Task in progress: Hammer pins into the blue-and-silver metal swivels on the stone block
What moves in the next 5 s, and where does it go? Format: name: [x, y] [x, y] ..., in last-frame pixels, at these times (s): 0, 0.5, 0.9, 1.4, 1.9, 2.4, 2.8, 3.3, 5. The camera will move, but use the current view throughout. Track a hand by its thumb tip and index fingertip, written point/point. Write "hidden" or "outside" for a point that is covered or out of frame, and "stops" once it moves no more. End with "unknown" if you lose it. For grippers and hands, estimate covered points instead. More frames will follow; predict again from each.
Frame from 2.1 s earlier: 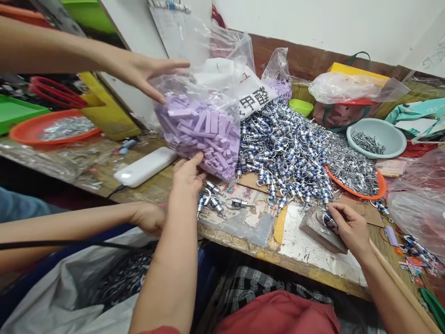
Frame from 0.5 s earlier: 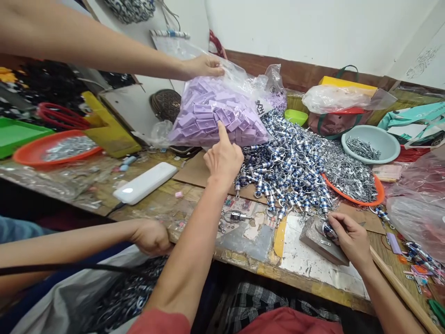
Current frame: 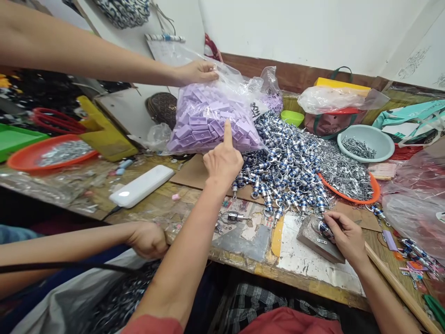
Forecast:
blue-and-silver metal swivel: [325, 229] [324, 230] [323, 229] [323, 230] [323, 230] [327, 232] [326, 233] [328, 239] [282, 288]
left hand: [234, 152]/[225, 122] [228, 165]/[225, 140] [257, 142]/[251, 136] [223, 152]/[209, 139] [216, 175]/[198, 164] [314, 239]/[311, 219] [324, 234]/[326, 233] [328, 231]/[323, 228] [271, 283]/[271, 284]
right hand: [326, 217]/[323, 217] [326, 218]/[322, 218] [326, 219]/[321, 219] [327, 220]/[322, 219] [326, 219]/[321, 219] [343, 228]/[339, 228] [334, 233]/[328, 230] [340, 239]/[335, 240] [237, 199]/[229, 182]

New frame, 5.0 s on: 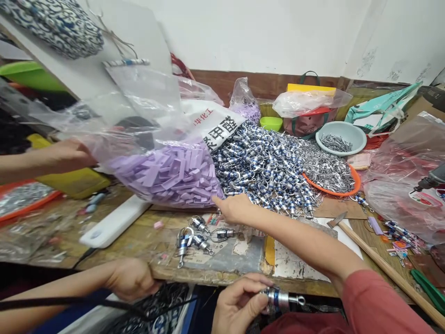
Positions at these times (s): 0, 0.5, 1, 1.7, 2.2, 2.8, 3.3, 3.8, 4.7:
blue-and-silver metal swivel: [277, 298] [293, 266] [321, 264] [306, 261] [315, 254] [316, 254] [308, 250] [313, 251] [316, 251]
wooden-handled hammer: [379, 261] [379, 261] [379, 261] [379, 261] [379, 261] [379, 261] [379, 261] [374, 251] [401, 276]
left hand: [265, 295]/[266, 296] [286, 261]/[287, 263] [317, 266]/[321, 268] [302, 262]/[283, 235] [317, 251]/[292, 225] [315, 257]/[309, 250] [314, 254]/[298, 247] [313, 252]/[296, 247] [316, 252]/[295, 244]
right hand: [225, 214]/[214, 198] [301, 280]/[289, 258] [339, 282]/[325, 274] [324, 263]/[312, 259] [333, 239]/[322, 236] [322, 245]/[312, 248] [329, 252]/[313, 253] [358, 243]/[353, 231] [367, 271]/[341, 248]

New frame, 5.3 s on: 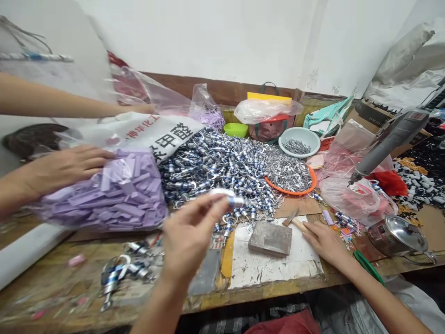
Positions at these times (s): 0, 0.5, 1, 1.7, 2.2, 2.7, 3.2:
blue-and-silver metal swivel: [231, 200] [274, 252] [268, 248] [260, 244] [264, 249] [266, 255] [271, 259]
left hand: [229, 204]/[223, 193] [267, 255]/[272, 250] [263, 252]/[266, 249] [261, 250]/[263, 233] [261, 250]/[263, 250] [262, 252]/[264, 255] [271, 259]/[257, 238]
right hand: [305, 233]/[301, 224] [289, 182]/[291, 179] [293, 174]/[294, 175] [268, 240]/[262, 250] [276, 259]/[265, 250] [282, 257]/[264, 250] [286, 225]/[281, 223]

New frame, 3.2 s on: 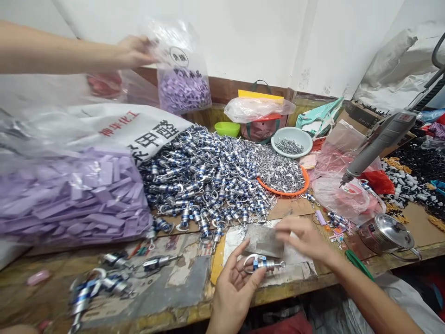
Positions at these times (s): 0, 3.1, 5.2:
blue-and-silver metal swivel: [263, 264] [258, 255] hidden
left hand: [263, 265]/[248, 242] outside unknown
right hand: [279, 227]/[273, 226] [268, 259]/[256, 252] unknown

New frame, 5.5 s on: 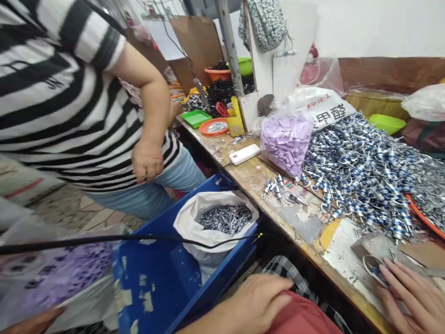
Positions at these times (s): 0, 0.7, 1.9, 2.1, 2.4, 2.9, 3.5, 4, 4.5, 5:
blue-and-silver metal swivel: [379, 273] [384, 280] [389, 283] [388, 281] [383, 275] [387, 275] [388, 278] [383, 276] [388, 278] [389, 280]
left hand: [288, 303]/[295, 286] [384, 271]/[372, 258] [385, 266]/[372, 259] [384, 265]/[372, 258] [383, 263]/[368, 253] [400, 286]/[358, 236] [401, 286]/[360, 237] [400, 285]/[359, 237] [401, 285]/[359, 237] [404, 288]/[359, 237]
right hand: [384, 288]/[382, 268] [399, 294]/[394, 276] [404, 281]/[390, 278] [411, 287]/[393, 282] [412, 288]/[395, 287] [413, 286]/[400, 282] [413, 285]/[391, 272] [380, 267]/[375, 269] outside outside

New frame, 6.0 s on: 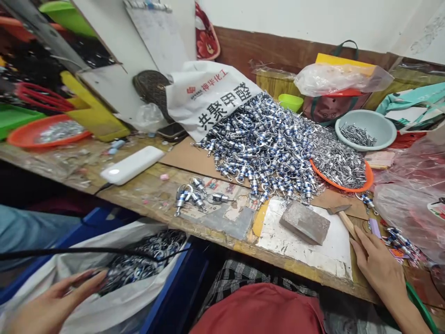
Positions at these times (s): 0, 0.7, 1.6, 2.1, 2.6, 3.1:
blue-and-silver metal swivel: hidden hidden [276, 215] [286, 225] [289, 233] [291, 237]
wooden-handled hammer: [362, 245] [363, 248] [383, 260] stops
right hand: [354, 240]/[354, 227] [353, 238]/[352, 225] [339, 167]/[338, 170] [296, 229]/[287, 229] [297, 235]/[288, 236] [302, 250]/[292, 243]

